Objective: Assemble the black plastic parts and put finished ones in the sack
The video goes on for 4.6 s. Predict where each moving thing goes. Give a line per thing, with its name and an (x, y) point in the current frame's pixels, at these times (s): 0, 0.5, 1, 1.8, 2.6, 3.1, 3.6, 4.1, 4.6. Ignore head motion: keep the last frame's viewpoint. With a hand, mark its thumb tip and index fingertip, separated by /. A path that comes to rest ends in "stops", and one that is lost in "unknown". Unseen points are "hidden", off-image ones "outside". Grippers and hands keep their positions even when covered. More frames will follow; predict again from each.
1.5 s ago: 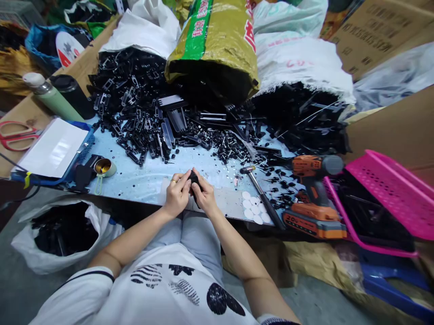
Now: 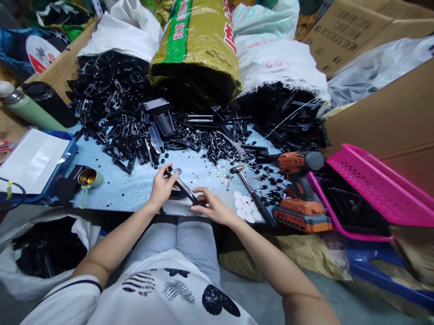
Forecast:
black plastic bar: (178, 192) (169, 195) (168, 195) (180, 190) stops
thin black plastic arm: (184, 187) (193, 206) (193, 205) (201, 199) (196, 201) (196, 201) (203, 200) stops
left hand: (179, 175)/(175, 165) (190, 213)/(187, 192) (189, 213)/(188, 192) (178, 170)/(175, 167) (153, 187)/(160, 187) (154, 185)/(160, 188) (164, 187)/(169, 185) (169, 201)/(163, 203) (168, 200)/(164, 199)
right hand: (194, 206)/(194, 195) (199, 210)/(200, 203) (198, 212)/(198, 203) (204, 198)/(205, 191) (198, 184)/(199, 184) (195, 191)/(192, 190) (196, 199)/(193, 188) (168, 202)/(163, 187) (170, 197)/(166, 186)

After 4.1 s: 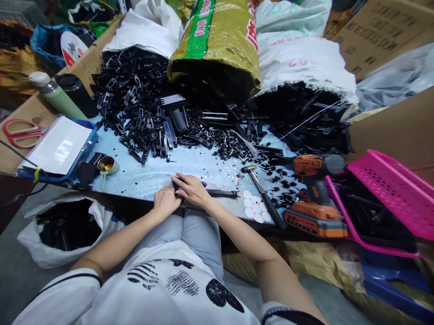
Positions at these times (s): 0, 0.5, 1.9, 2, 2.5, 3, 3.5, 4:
black plastic bar: (189, 185) (189, 184) (212, 235) (212, 210) (191, 155) stops
thin black plastic arm: (218, 193) (217, 193) (226, 239) (222, 214) hidden hidden hidden hidden
black plastic bar: hidden hidden hidden hidden (221, 122) (199, 176) (200, 189) (200, 187)
short black plastic link: hidden hidden hidden hidden hidden (181, 167) (185, 179) (193, 177)
left hand: (180, 193)/(173, 194) (179, 191)/(174, 190) (194, 231)/(213, 213) (203, 215)/(211, 190) (196, 137)/(198, 137) (183, 169)/(180, 171) (188, 180)/(191, 172) (189, 182)/(193, 171)
right hand: (180, 192)/(176, 178) (182, 188)/(178, 178) (202, 202)/(191, 185) (199, 173)/(195, 161) (221, 126)/(221, 124) (197, 178)/(199, 167) (198, 178)/(193, 167) (197, 184)/(196, 167)

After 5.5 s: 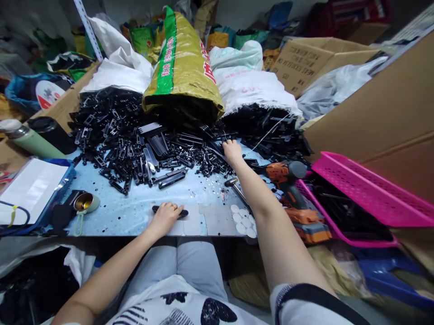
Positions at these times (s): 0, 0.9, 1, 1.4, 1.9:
left hand: (179, 214)/(183, 207) (186, 225)/(185, 211) (188, 233)/(183, 211) (186, 234)/(182, 214) (189, 233)/(184, 217)
right hand: (224, 149)/(222, 149) (191, 230)/(196, 224) (192, 227)/(196, 221) (190, 229)/(195, 223) (195, 224)/(199, 219)

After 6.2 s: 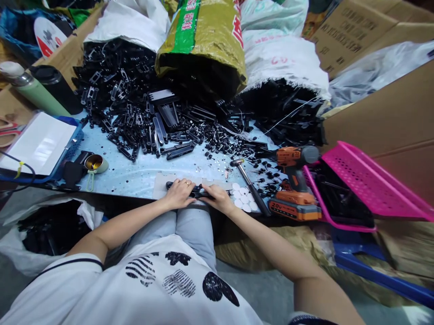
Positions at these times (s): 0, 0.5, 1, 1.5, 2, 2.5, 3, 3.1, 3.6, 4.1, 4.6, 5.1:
black plastic bar: (184, 188) (183, 190) (187, 192) (191, 262) (184, 180) (179, 158) stops
thin black plastic arm: (210, 193) (206, 194) (202, 197) (215, 272) (195, 186) hidden hidden hidden hidden hidden hidden hidden
black plastic bar: hidden hidden hidden hidden hidden hidden (195, 115) (199, 116) (195, 183) (186, 179) (192, 181) (191, 180)
short black plastic link: hidden hidden hidden hidden hidden hidden hidden hidden (162, 165) (170, 173) (175, 173) (184, 170)
left hand: (197, 200)/(195, 187) (198, 202)/(195, 188) (187, 194)/(181, 189) (177, 239)/(186, 235) (197, 194)/(190, 181) (182, 156)/(182, 148) (143, 124)/(138, 121) (142, 119)/(136, 116) (163, 166)/(166, 159) (175, 173)/(179, 164) (177, 177)/(182, 167) (181, 173)/(186, 163)
right hand: (203, 199)/(200, 186) (204, 199)/(198, 190) (203, 203)/(211, 196) (217, 272)/(207, 241) (183, 157)/(180, 147) (195, 121)/(196, 117) (201, 117)/(204, 118) (201, 120)/(203, 117) (197, 188)/(199, 178) (184, 180)/(180, 166) (188, 175)/(185, 160) (188, 181)/(187, 163)

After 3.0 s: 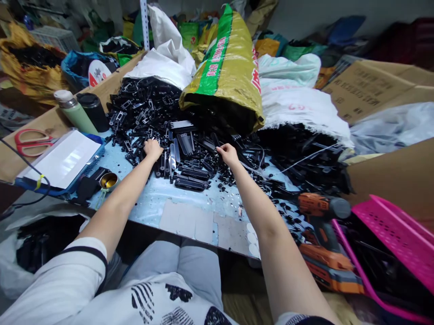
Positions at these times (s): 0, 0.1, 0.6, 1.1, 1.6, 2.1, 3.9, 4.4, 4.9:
black plastic bar: (211, 146) (216, 148) (206, 219) (198, 216) (205, 220) (205, 220) (201, 210) (201, 213) (197, 221)
short black plastic link: hidden hidden (174, 194) (181, 205) (188, 207) (198, 207) (182, 216) (183, 215) hidden
white woven sack with pink print: (304, 110) (304, 110) (304, 110) (304, 110) (304, 110) (304, 110) (297, 94) (301, 117) (301, 117)
left hand: (160, 147)/(156, 144) (160, 144)/(155, 140) (175, 196)/(179, 188) (187, 206)/(191, 196) (190, 212)/(195, 201) (195, 210)/(201, 198) (181, 220)/(186, 201) (182, 219)/(185, 205) (187, 222)/(196, 213)
right hand: (217, 149)/(220, 150) (217, 153)/(219, 150) (207, 224)/(210, 213) (196, 216)/(193, 199) (201, 212)/(199, 194) (200, 218)/(201, 198) (326, 90)/(333, 97) (294, 127)/(293, 130) (249, 168)/(251, 167)

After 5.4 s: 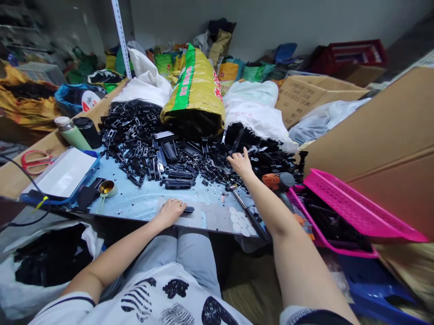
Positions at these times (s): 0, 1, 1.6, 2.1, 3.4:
thin black plastic arm: hidden (195, 217) (207, 217) (214, 219) (214, 219)
left hand: (182, 209)/(186, 207) (193, 223)/(189, 208) (207, 184)/(209, 185) (192, 184)/(190, 186) (174, 204)/(171, 204)
right hand: (231, 161)/(228, 160) (196, 220)/(199, 218) (211, 211)/(211, 209) (217, 187)/(216, 184) (195, 214)/(190, 206)

